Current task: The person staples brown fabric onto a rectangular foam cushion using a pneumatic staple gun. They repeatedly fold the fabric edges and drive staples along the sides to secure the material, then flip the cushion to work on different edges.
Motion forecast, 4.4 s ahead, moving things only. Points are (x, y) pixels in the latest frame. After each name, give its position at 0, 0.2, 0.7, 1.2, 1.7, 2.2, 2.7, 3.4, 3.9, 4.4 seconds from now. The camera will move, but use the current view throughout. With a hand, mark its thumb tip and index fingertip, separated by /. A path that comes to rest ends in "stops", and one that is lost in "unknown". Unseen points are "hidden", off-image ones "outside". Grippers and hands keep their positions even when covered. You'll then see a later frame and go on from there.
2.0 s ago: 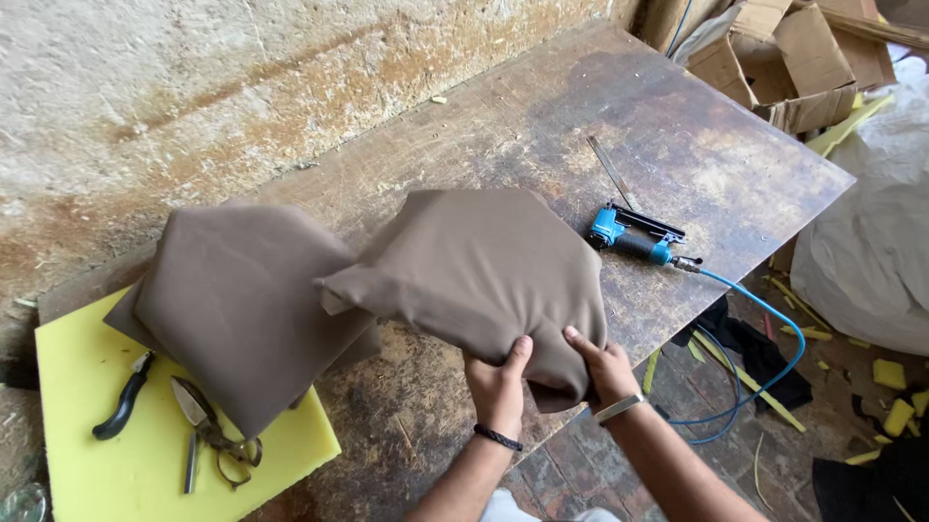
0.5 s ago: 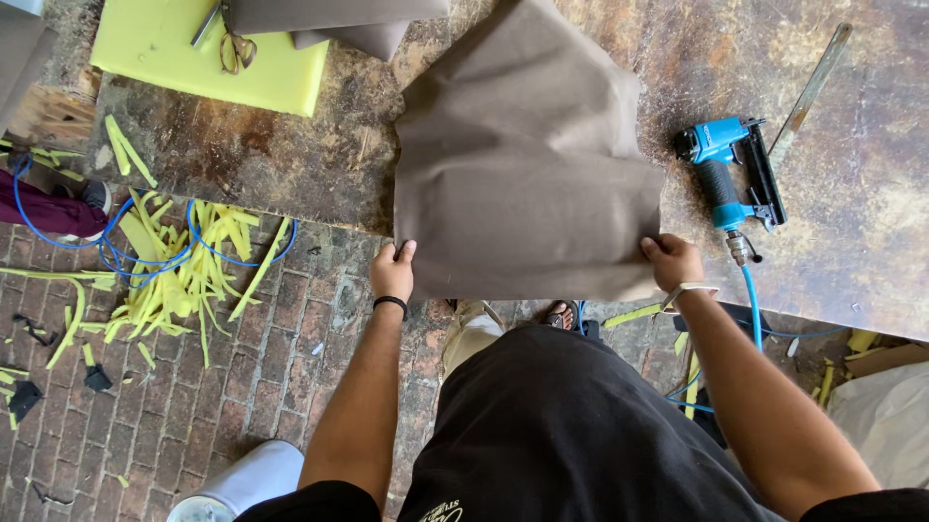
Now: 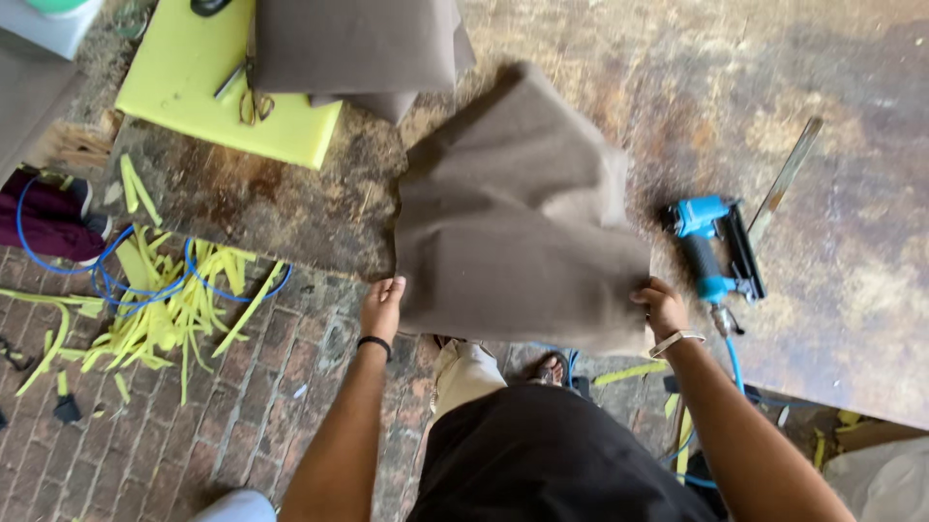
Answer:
cushion board covered in brown fabric: (520, 225) (524, 225) (536, 216) (530, 224) (520, 215) (522, 211) (521, 216) (520, 196) (533, 201) (523, 194)
left hand: (403, 276)/(397, 277) (407, 233)/(402, 235) (434, 138)/(430, 135) (428, 152)/(421, 154) (416, 198)/(414, 204) (404, 276)/(400, 294) (403, 298)/(395, 302) (521, 237)/(519, 200) (509, 160)/(491, 125) (506, 158)/(488, 126)
right hand: (637, 291)/(630, 282) (639, 236)/(636, 232) (645, 140)/(644, 139) (630, 154)/(632, 154) (630, 199)/(643, 198) (640, 248)/(642, 262) (633, 296)/(636, 301) (538, 298)/(537, 254) (514, 162)/(520, 124) (511, 104)/(524, 68)

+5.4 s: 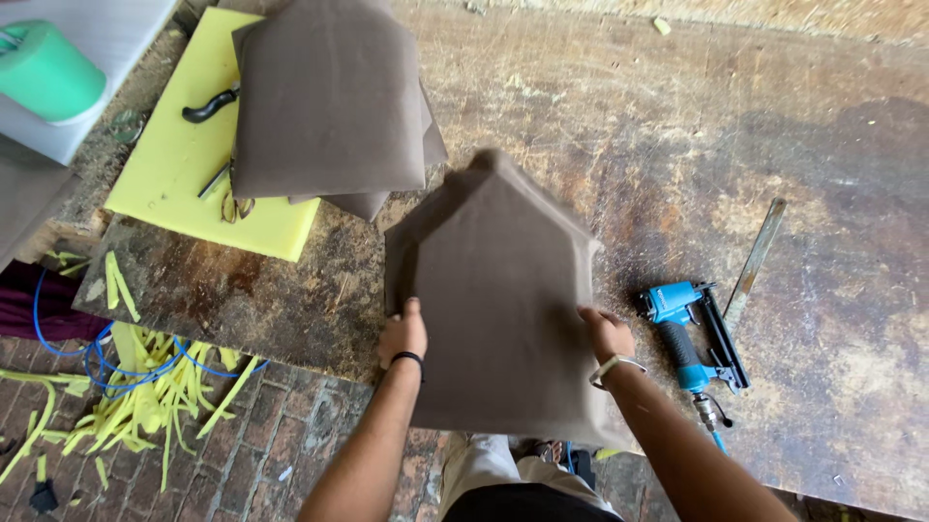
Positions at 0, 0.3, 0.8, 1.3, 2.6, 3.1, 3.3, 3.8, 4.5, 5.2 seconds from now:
cushion board covered in brown fabric: (496, 304) (557, 311) (473, 257) (469, 227) (493, 271) (500, 259) (499, 237) (478, 239) (475, 236) (521, 227)
blue pneumatic staple gun: (690, 334) (690, 334) (690, 334) (690, 334) (636, 158) (612, 222) (611, 265) (597, 314) (597, 314) (546, 344)
left hand: (412, 298)/(409, 324) (458, 274)/(463, 279) (503, 155)/(514, 124) (490, 115)/(508, 89) (544, 168)/(564, 84) (556, 165)/(538, 98) (505, 192)/(488, 143) (429, 248)/(453, 205) (425, 322)/(400, 255) (456, 336)/(436, 259)
right hand: (579, 305)/(593, 311) (634, 299)/(631, 284) (493, 199)/(491, 200) (538, 121)/(523, 132) (617, 189)/(626, 162) (602, 250)/(617, 236) (591, 288)/(609, 252) (429, 364)/(459, 280) (502, 321)/(521, 288) (555, 389)/(556, 364)

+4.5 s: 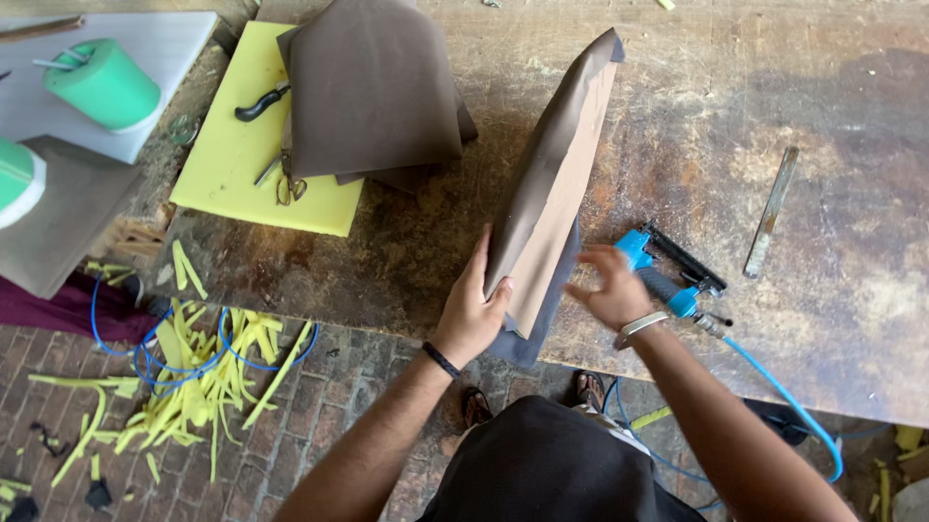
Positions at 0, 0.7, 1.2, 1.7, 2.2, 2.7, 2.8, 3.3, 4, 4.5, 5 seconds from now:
cushion board covered in brown fabric: (555, 196) (594, 185) (593, 187) (608, 198) (507, 225) (538, 182) (543, 167) (546, 133) (548, 149) (549, 158) (533, 151)
blue pneumatic staple gun: (665, 271) (628, 289) (621, 276) (684, 290) (684, 290) (684, 290) (684, 290) (684, 290) (686, 269) (655, 227) (586, 193)
left hand: (512, 280)/(485, 222) (540, 293)/(520, 220) (546, 300)/(522, 225) (576, 327)/(539, 251) (443, 304)/(464, 266) (510, 172)/(508, 125) (530, 175)/(521, 123) (486, 137)/(508, 156) (525, 209)/(493, 164) (523, 220)/(501, 172) (505, 225)/(488, 177)
right hand: (568, 292)/(581, 262) (641, 331)/(637, 311) (634, 315)/(647, 310) (653, 266)/(664, 206) (610, 154)/(606, 110) (589, 177)/(579, 182) (572, 177)/(564, 180) (508, 180)/(502, 204) (620, 269)/(631, 258) (646, 259)/(647, 244) (589, 232)/(595, 228)

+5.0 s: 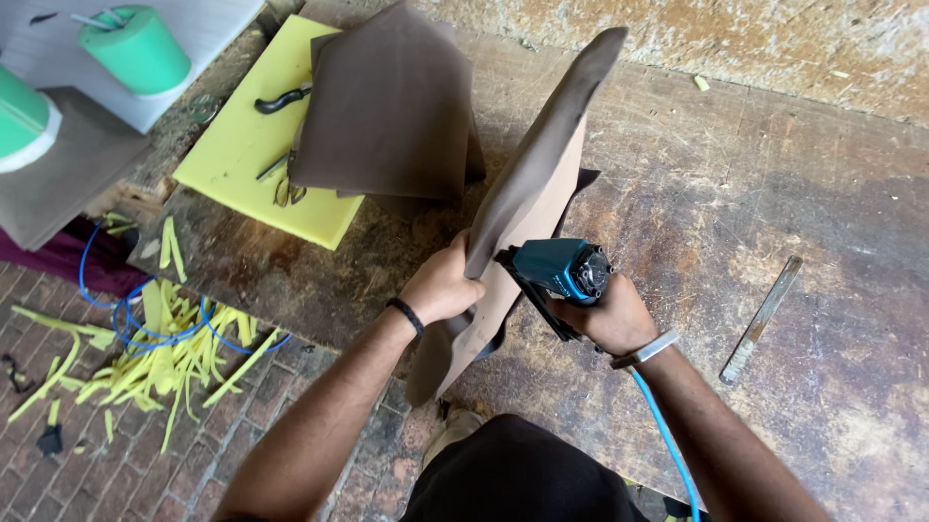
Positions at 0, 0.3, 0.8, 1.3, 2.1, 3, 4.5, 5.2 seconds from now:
cushion board covered in brown fabric: (520, 218) (483, 236) (490, 238) (498, 236) (496, 241) (503, 241) (377, 166) (408, 193)
blue pneumatic staple gun: (559, 278) (599, 323) (556, 307) (582, 292) (621, 270) (616, 284) (615, 316) (615, 316)
left hand: (473, 288)/(470, 232) (443, 305)/(445, 233) (532, 129)/(544, 111) (553, 145)/(553, 112) (540, 154)/(554, 94) (558, 158)/(547, 112) (138, 148)/(252, 108) (377, 47)/(415, 70)
right hand: (559, 311)/(568, 306) (579, 343)/(607, 310) (553, 95)/(549, 124) (592, 130)/(570, 136) (605, 285)/(614, 270) (593, 293)/(612, 276) (445, 271)/(440, 262) (402, 264)/(399, 265)

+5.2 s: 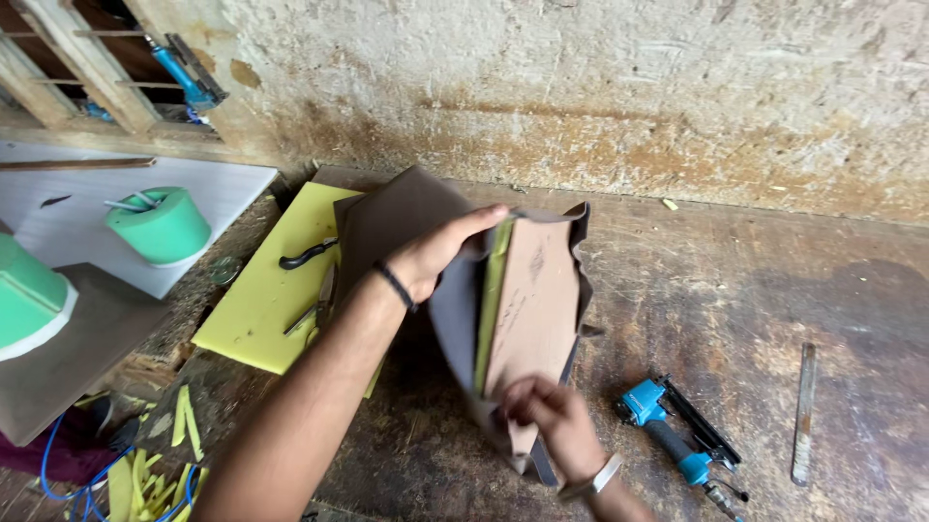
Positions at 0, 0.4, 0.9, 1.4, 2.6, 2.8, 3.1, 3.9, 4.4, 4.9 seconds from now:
cushion board covered in brown fabric: (520, 326) (536, 331) (541, 329) (534, 309) (547, 329) (546, 332) (542, 335) (559, 316) (559, 310) (560, 317)
blue pneumatic staple gun: (674, 428) (674, 428) (674, 428) (674, 428) (649, 384) (659, 298) (652, 270) (665, 364) stops
left hand: (509, 214)/(511, 225) (509, 198)/(492, 233) (540, 220)/(528, 220) (489, 214)/(516, 249) (542, 261)/(531, 221) (544, 268)/(534, 224) (546, 270)/(534, 226) (523, 230)/(558, 208) (538, 238)/(559, 203) (569, 264)/(560, 203)
right hand: (513, 395)/(504, 396) (526, 269)/(549, 213) (554, 238)/(541, 247) (535, 228)/(523, 259) (632, 399)/(641, 396) (640, 341)/(637, 316) (626, 313)/(624, 306) (575, 356)/(591, 316) (566, 297)/(568, 256) (583, 257)/(572, 258)

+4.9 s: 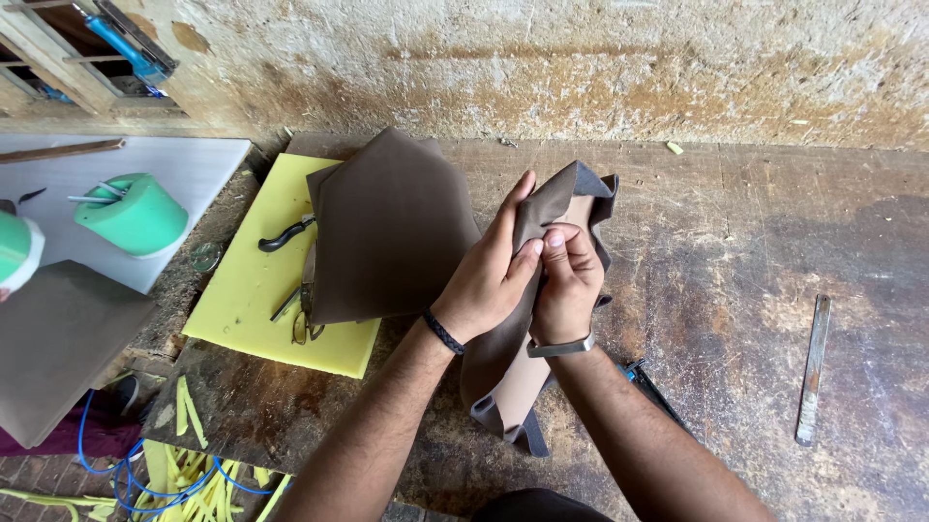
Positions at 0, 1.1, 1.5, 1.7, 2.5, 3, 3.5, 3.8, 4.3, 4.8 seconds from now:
cushion board covered in brown fabric: (530, 307) (539, 330) (536, 335) (535, 325) (496, 319) (500, 401) (525, 382) (534, 371) (522, 374) (539, 389)
blue pneumatic staple gun: (649, 391) (651, 307) (636, 285) (639, 305) (635, 408) (656, 400) (656, 400) (656, 400) (656, 400) (635, 407)
left hand: (536, 246)/(520, 174) (542, 257)/(526, 179) (545, 266)/(523, 185) (531, 279)/(499, 205) (444, 305)/(429, 285) (537, 303)/(518, 296) (538, 299)/(541, 287) (539, 293)/(547, 281) (533, 293)/(519, 299) (551, 321)/(528, 298)
right hand: (555, 234)/(543, 234) (622, 326)/(636, 276) (618, 303)/(624, 259) (626, 329)/(642, 312) (618, 436)/(631, 394) (573, 336)/(553, 328) (586, 276)/(548, 315) (565, 285)/(551, 314) (537, 307)/(529, 332) (635, 441)/(634, 407)

